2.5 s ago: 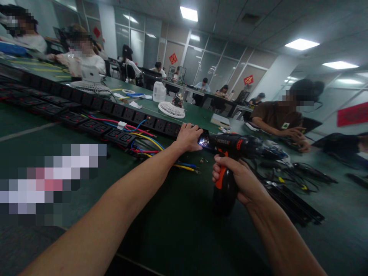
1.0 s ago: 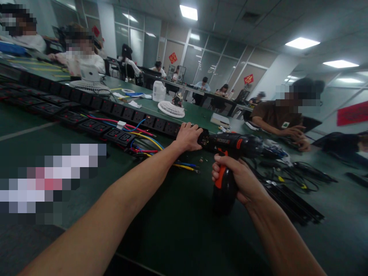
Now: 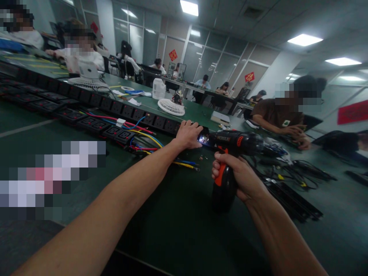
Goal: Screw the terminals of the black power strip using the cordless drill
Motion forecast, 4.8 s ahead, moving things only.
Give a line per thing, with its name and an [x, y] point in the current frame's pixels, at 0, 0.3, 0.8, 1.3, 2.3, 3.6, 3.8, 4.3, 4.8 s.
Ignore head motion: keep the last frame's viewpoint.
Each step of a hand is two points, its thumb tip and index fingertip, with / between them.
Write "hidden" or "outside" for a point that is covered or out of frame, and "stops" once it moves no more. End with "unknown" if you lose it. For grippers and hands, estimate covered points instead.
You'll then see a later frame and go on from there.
left hand: [200, 145]/[201, 131] [200, 145]/[202, 130] [201, 145]/[203, 131] [201, 144]/[204, 131] [201, 143]/[208, 127] [201, 144]/[207, 131] stops

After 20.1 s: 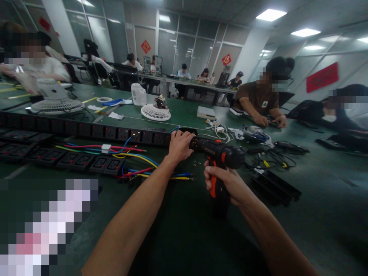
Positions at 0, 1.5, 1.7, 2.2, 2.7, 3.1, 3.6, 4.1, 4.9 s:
right hand: [204, 167]/[206, 166] [204, 168]/[205, 166] [204, 168]/[206, 167] [204, 167]/[206, 167] [204, 167]/[205, 167] [204, 166]/[205, 166] [202, 167]/[203, 166] [204, 165]/[203, 162] [211, 161]/[209, 163]

